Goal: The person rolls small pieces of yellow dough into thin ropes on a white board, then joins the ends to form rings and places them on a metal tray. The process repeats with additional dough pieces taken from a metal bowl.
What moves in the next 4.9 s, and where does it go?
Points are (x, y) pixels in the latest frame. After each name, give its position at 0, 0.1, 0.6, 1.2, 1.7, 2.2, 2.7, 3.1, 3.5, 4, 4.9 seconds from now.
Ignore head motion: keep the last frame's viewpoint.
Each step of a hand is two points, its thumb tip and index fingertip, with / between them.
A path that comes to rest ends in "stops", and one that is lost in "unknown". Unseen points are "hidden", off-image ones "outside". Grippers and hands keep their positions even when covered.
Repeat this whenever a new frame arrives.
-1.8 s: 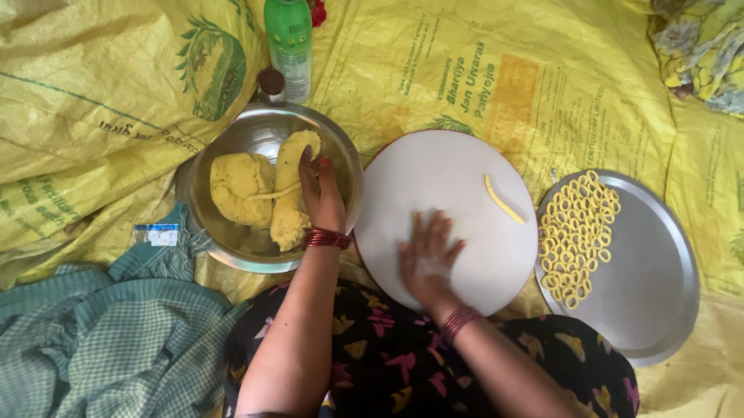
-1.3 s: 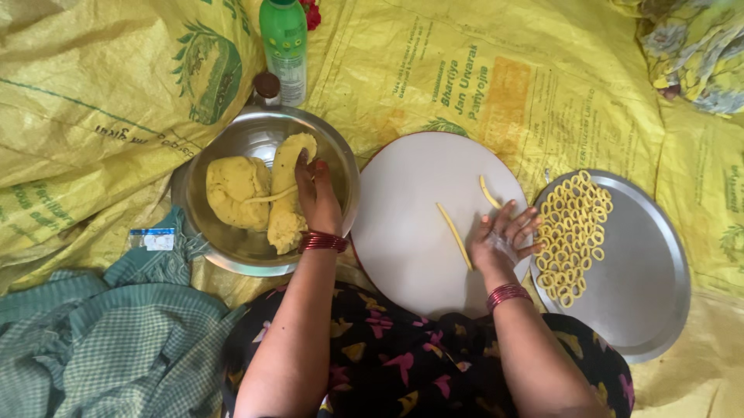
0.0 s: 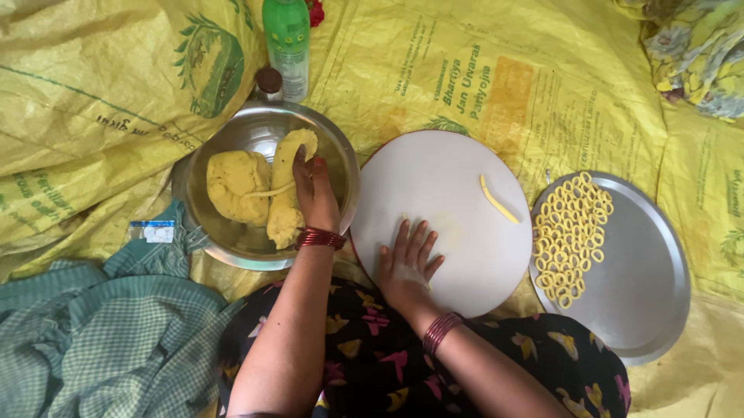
thin yellow dough rope: (417, 225) (414, 224) (436, 226) (460, 222) (412, 219) (452, 215) (450, 214) (447, 214) (449, 220) (451, 228) (449, 222)
left hand: (319, 160)/(301, 145) (318, 160)/(300, 145) (322, 161)/(305, 147) (340, 177)/(320, 150) (343, 179)/(322, 154) (336, 183)/(317, 156) (338, 183)/(318, 157) (349, 182)/(326, 156) stops
right hand: (386, 246)/(410, 220) (405, 236)/(430, 213) (440, 228)/(466, 207) (490, 213)/(520, 203) (391, 253)/(417, 222) (461, 223)/(484, 196) (389, 254)/(406, 216) (439, 224)/(463, 194) (390, 246)/(409, 210) (462, 229)/(479, 194) (576, 190)/(530, 176)

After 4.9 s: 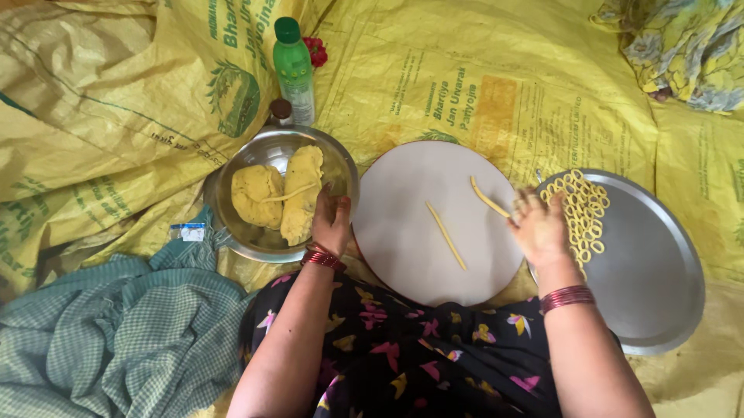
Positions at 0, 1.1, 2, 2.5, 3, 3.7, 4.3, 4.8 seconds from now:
thin yellow dough rope: (446, 236) (451, 235) (442, 227) (419, 219) (406, 222) (435, 223) (445, 229) (406, 224)
left hand: (345, 201)/(330, 184) (378, 226)/(361, 211) (380, 220)/(365, 206) (379, 219)/(364, 204) stops
right hand: (555, 193)/(518, 188) (426, 263)/(457, 247) (423, 250)/(446, 227) (405, 251)/(417, 221) (385, 259)/(399, 226) (417, 252)/(441, 217) (434, 244)/(460, 212) (377, 261)/(396, 224)

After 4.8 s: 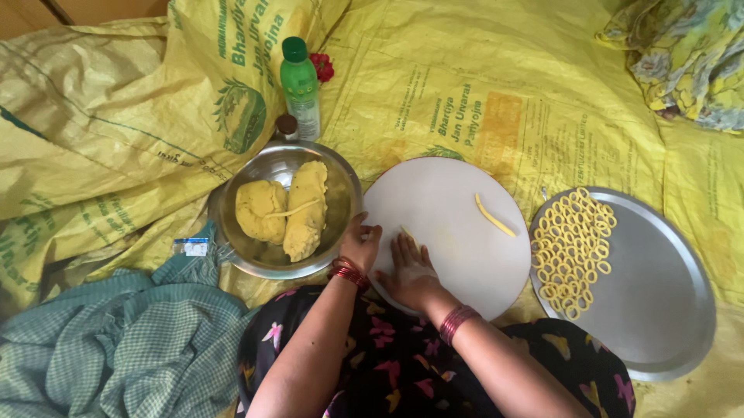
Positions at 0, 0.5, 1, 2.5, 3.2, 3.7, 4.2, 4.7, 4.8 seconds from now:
thin yellow dough rope: (407, 236) (461, 248) (460, 247) (467, 242) (445, 253) (447, 249) (452, 243) stops
right hand: (377, 273)/(397, 236) (499, 218)/(510, 211) (454, 257)/(478, 235) (444, 266)/(475, 252) (409, 296)/(434, 269) (415, 286)/(440, 261) (452, 244)/(475, 234) (432, 275)/(458, 259) (419, 288)/(447, 263)

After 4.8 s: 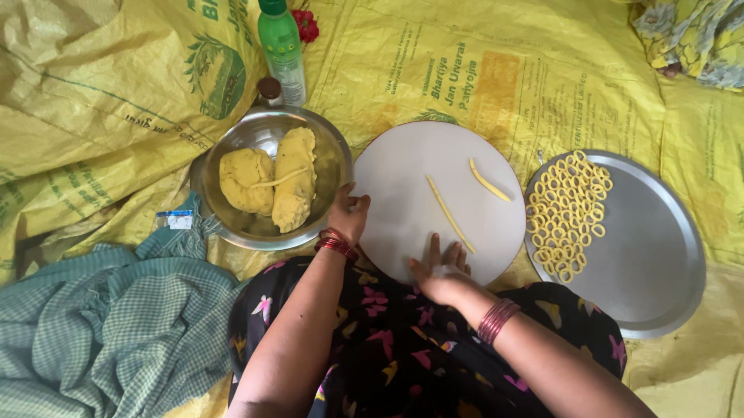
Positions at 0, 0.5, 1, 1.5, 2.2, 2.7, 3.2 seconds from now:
thin yellow dough rope: (449, 216) (461, 208) (441, 220) (453, 202) (445, 208) (424, 217) (440, 208)
right hand: (411, 258)/(440, 232) (449, 220)/(483, 205) (395, 271)/(417, 242) (432, 226)/(460, 202) (422, 234)/(446, 210) (389, 265)/(403, 228) (431, 222)/(447, 196)

